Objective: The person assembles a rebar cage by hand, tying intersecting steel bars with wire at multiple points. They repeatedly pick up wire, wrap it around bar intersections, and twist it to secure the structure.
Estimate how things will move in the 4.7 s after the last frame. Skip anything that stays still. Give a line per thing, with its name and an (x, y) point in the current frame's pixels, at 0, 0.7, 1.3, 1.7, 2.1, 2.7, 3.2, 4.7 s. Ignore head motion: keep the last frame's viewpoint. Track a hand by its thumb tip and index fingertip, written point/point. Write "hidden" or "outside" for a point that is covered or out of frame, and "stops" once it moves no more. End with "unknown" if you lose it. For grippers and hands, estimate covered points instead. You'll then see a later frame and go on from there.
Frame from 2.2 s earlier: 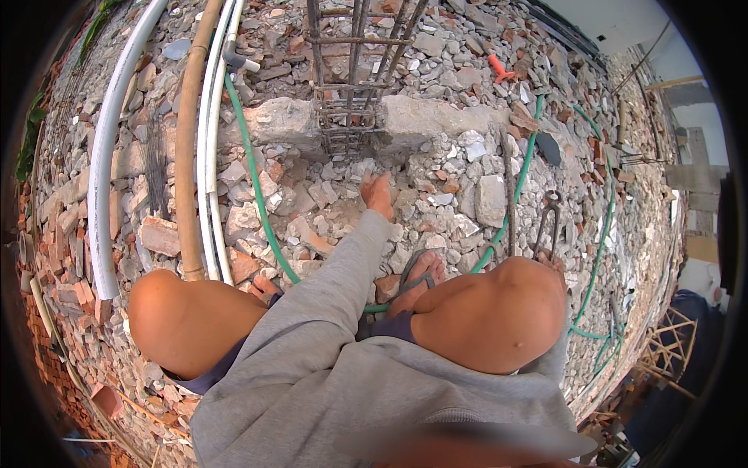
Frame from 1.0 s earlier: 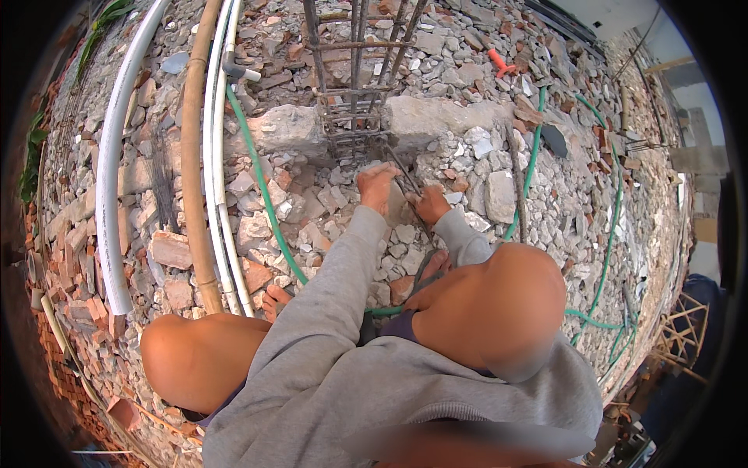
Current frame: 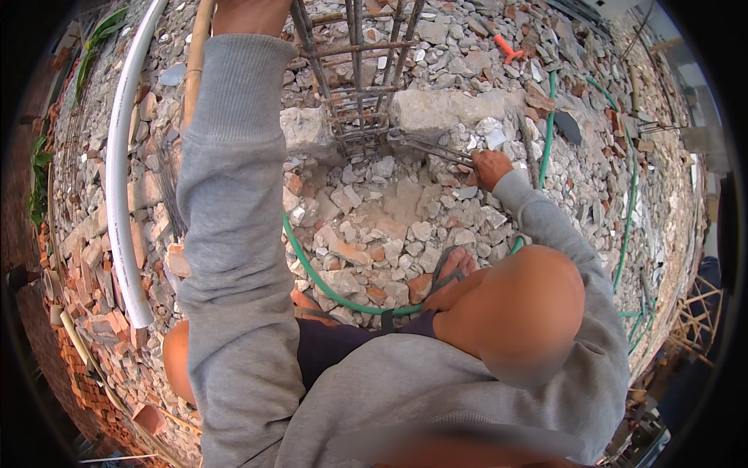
long steel pincers: (436, 150) (423, 172) (420, 190) (418, 193) (414, 174) (413, 173) (413, 188) (420, 212)
right hand: (474, 172)/(481, 165) (434, 207)/(447, 208) (431, 221)/(425, 219) (422, 219)/(423, 227) (439, 224)/(445, 219) (433, 226)/(444, 221) (423, 230)/(424, 234) (440, 266)/(420, 254)

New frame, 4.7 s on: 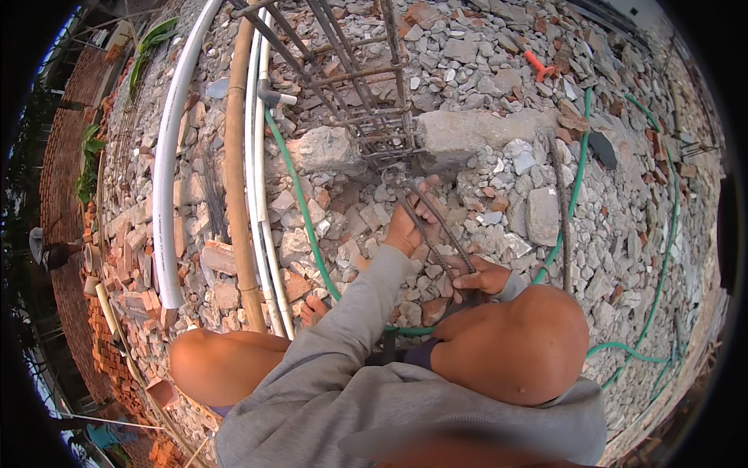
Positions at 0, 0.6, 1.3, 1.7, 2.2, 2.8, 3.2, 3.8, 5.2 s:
long steel pincers: (434, 230) (423, 194) (438, 171) (435, 176) (451, 178) (518, 189) (569, 219) stops
piece of thin tie wire: hidden hidden hidden hidden (351, 171) (340, 174) (435, 188) (454, 187) (383, 210)
left hand: (421, 187)/(435, 182) (345, 117)/(349, 123) (344, 125)/(338, 133) (347, 129)/(337, 137) (354, 126)/(351, 134) (332, 138)/(338, 130) (433, 186)/(431, 184) (428, 209)/(422, 205) (352, 214)/(354, 207)
right hand: (452, 286)/(435, 272) (450, 239)/(446, 205) (452, 214)/(455, 186) (442, 222)/(449, 195) (474, 229)/(479, 193) (513, 240)/(531, 215) (500, 221)/(514, 194) (496, 190)/(494, 182) (405, 220)/(404, 218)

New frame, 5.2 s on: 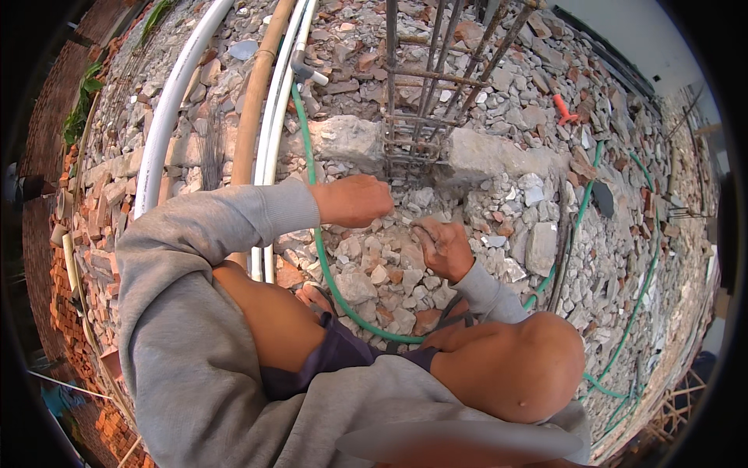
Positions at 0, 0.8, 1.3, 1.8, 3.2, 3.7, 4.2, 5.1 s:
piece of thin tie wire: (403, 219) (393, 143) (379, 143) (376, 143) (384, 153) (381, 153) (373, 147) (384, 148)
left hand: (372, 217)/(373, 210) (374, 127)/(362, 122) (351, 138)/(360, 140) (364, 144)/(364, 143) (383, 152)/(378, 151) (378, 150)/(372, 156) (366, 140)/(352, 138) (377, 144)/(385, 140)
right hand: (423, 233)/(421, 230) (408, 161)/(407, 156) (393, 155)/(389, 169) (389, 155)/(386, 168) (378, 164)/(376, 162) (383, 161)/(386, 152) (384, 155)/(380, 144) (386, 159)/(381, 148)

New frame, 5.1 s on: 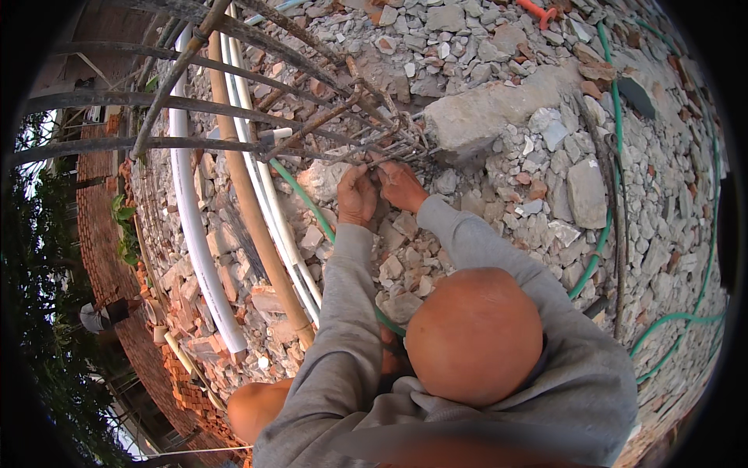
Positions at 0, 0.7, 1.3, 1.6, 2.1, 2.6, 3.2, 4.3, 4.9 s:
long steel pincers: (617, 199) (617, 199) (617, 199) (617, 199) (617, 199) (617, 199) (617, 199) (617, 199) (612, 185)
piece of thin tie wire: (372, 166) (371, 167) (381, 168) (385, 175) (375, 182) (356, 186) hidden hidden hidden
left hand: (360, 168)/(367, 158) (369, 172)/(359, 165) (374, 162)/(369, 162) (372, 158)/(369, 155) (365, 191)/(363, 169) (355, 187)/(344, 172) (382, 171)/(387, 164) (338, 133)/(353, 131) (339, 133)/(346, 132)
right hand: (380, 174)/(371, 165) (378, 175)/(381, 171) (387, 178)/(387, 172) (387, 187)/(386, 181) (384, 198)/(386, 194) (360, 201)/(367, 198) (368, 199)/(373, 195) (593, 200)/(615, 182) (619, 219)/(628, 203)

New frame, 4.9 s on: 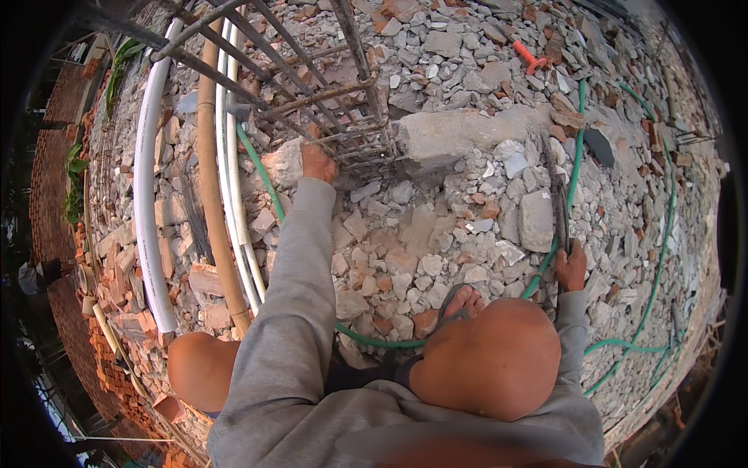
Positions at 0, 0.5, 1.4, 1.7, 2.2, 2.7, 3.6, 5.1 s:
long steel pincers: (561, 216) (429, 248) (350, 222) (352, 232) (358, 216) (334, 216) (357, 215) (280, 219)
left hand: (316, 123)/(322, 124) (331, 103)/(351, 102) (341, 110)/(346, 121) (346, 110)/(349, 120) (340, 109)/(347, 120) (318, 116)/(334, 122) (323, 150)/(330, 150) (288, 238)/(294, 201)
right hand: (562, 249)/(573, 237) (465, 253)/(463, 242) (379, 236)/(394, 208) (375, 255)/(387, 237) (426, 247)/(430, 232) (407, 265)/(415, 243) (399, 278)/(407, 251) (263, 219)/(260, 219)

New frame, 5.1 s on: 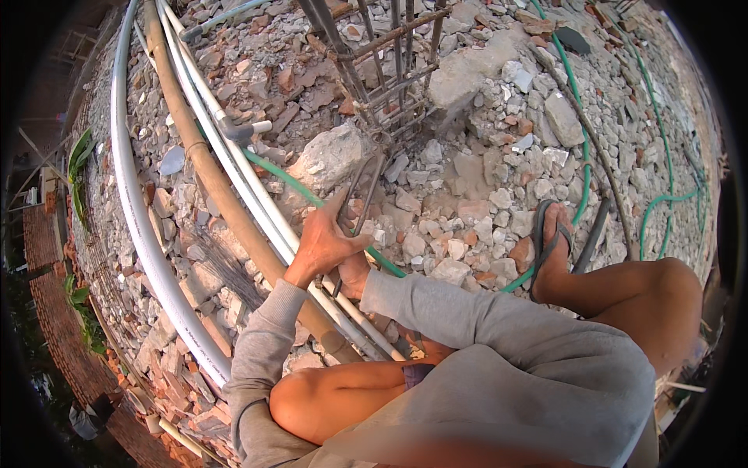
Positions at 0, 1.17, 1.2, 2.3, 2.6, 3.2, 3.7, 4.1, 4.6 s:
long steel pincers: (358, 211) (424, 196) (420, 190) (426, 180) (425, 187) (427, 187) (443, 191) (468, 155) (535, 149)
left hand: (366, 234)/(350, 195) (446, 191)/(440, 203) (446, 190)/(439, 201) (456, 172)/(451, 184) (444, 178)/(450, 183) (441, 178)/(449, 182) (443, 192)/(452, 187) (399, 176)/(407, 167) (407, 160)/(410, 152)
right hand: (322, 232)/(317, 235) (434, 247)/(439, 256) (430, 245)/(437, 256) (447, 231)/(458, 231) (448, 239)/(444, 251) (450, 244)/(447, 249) (475, 225)/(464, 243) (499, 178)/(507, 194) (586, 170)/(566, 160)

